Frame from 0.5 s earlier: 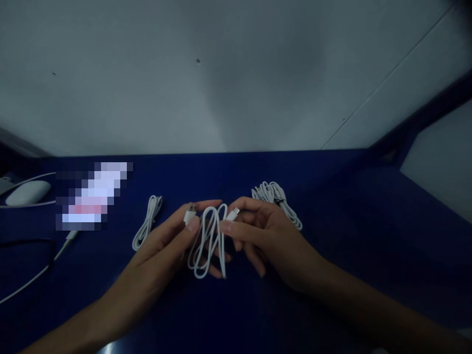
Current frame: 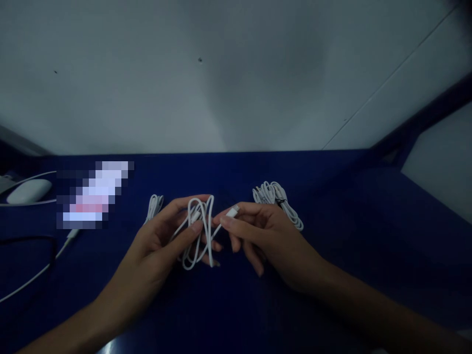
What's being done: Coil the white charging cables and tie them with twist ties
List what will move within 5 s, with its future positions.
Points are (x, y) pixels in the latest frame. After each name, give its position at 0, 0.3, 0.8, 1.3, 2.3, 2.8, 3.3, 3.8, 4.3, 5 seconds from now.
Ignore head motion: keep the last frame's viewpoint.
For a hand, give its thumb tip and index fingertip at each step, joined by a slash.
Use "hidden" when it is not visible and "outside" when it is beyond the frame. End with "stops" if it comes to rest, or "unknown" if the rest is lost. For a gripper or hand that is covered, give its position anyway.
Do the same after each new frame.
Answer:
white USB charging cable: (201, 231) (196, 230) (210, 234) (212, 240) (221, 233) (223, 237) (227, 232) (225, 234) (225, 236) (225, 247)
left hand: (206, 221)/(207, 198) (200, 211)/(202, 196) (208, 220)/(207, 195) (214, 234)/(207, 203) (205, 219)/(206, 203) (209, 228)/(224, 218) (207, 226)/(213, 214) (214, 232)/(211, 207) (212, 232)/(212, 208) (211, 230)/(216, 222)
right hand: (217, 217)/(218, 234) (224, 204)/(224, 230) (226, 206)/(221, 236) (212, 231)/(214, 262) (227, 210)/(214, 226) (224, 214)/(210, 230) (233, 204)/(221, 225) (231, 205)/(217, 223) (232, 206)/(220, 228) (230, 212)/(220, 237)

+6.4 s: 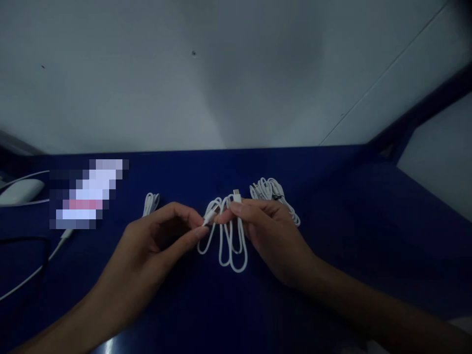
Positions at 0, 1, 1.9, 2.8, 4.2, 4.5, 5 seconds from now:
white USB charging cable: (225, 231) (220, 248) (220, 239) (207, 242) (211, 250) stops
left hand: (213, 228)/(206, 230) (204, 226)/(218, 237) (213, 231)/(216, 228) (213, 237)/(212, 226) (219, 243)/(214, 245) (218, 240)/(216, 243) (218, 239)/(218, 238)
right hand: (228, 200)/(217, 222) (227, 209)/(224, 259) (223, 212)/(228, 256) (218, 211)/(206, 246) (211, 224)/(212, 265) stops

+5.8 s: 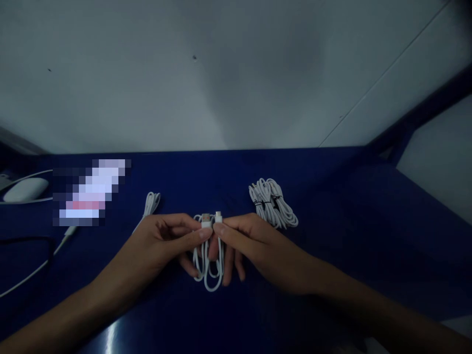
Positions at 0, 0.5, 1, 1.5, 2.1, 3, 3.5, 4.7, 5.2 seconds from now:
white USB charging cable: (209, 250) (209, 251) (208, 250) (209, 250) (209, 249) (208, 248) (208, 246) (203, 239) (199, 235)
left hand: (215, 237)/(213, 242) (216, 237)/(213, 244) (216, 237)/(214, 243) (216, 238)/(216, 238) (217, 235)/(215, 241) (215, 237)/(214, 239) (215, 237)/(215, 237) (189, 207)/(209, 219) (189, 205)/(211, 212)
right hand: (209, 224)/(210, 260) (210, 229)/(211, 263) (210, 227)/(212, 261) (210, 230)/(212, 261) (211, 230)/(213, 261) (210, 231)/(211, 259) (211, 232)/(212, 259) (220, 203)/(203, 234) (208, 215)/(205, 233)

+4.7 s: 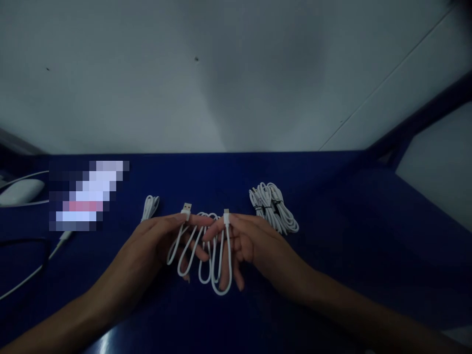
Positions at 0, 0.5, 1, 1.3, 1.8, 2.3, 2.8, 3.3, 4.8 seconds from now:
white USB charging cable: (204, 248) (200, 245) (212, 241) (215, 242) (220, 245) (218, 243) (218, 242) (217, 243) (217, 238)
left hand: (190, 213)/(210, 226) (190, 212)/(213, 220) (196, 221)/(220, 216) (201, 225)/(228, 222) (205, 228)/(233, 226) (206, 227)/(236, 235) (203, 227)/(233, 238) (203, 228)/(232, 235) (209, 233)/(213, 226)
right hand: (222, 211)/(204, 242) (210, 224)/(206, 242) (218, 218)/(225, 238) (217, 223)/(227, 239) (218, 228)/(230, 243) (212, 234)/(226, 248) (213, 235)/(227, 251) (208, 237)/(223, 249) (211, 231)/(219, 243)

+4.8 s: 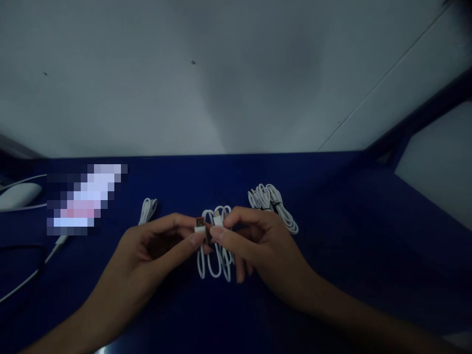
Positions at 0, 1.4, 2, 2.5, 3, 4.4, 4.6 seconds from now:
white USB charging cable: (215, 243) (215, 245) (216, 246) (215, 247) (216, 248) (213, 254) (214, 248)
right hand: (208, 235)/(216, 248) (206, 239)/(225, 256) (203, 241)/(224, 257) (205, 242)/(222, 258) (205, 242)/(223, 257) (241, 200)/(224, 243) (250, 189)/(216, 210)

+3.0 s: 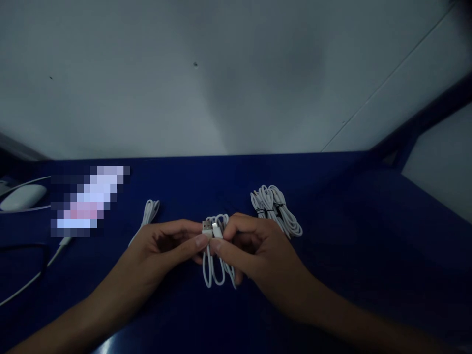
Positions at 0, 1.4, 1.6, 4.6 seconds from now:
white USB charging cable: (218, 250) (216, 256) (217, 250) (200, 236)
right hand: (208, 244)/(225, 259) (245, 201)/(227, 244) (253, 190)/(218, 210) (232, 203)/(228, 238)

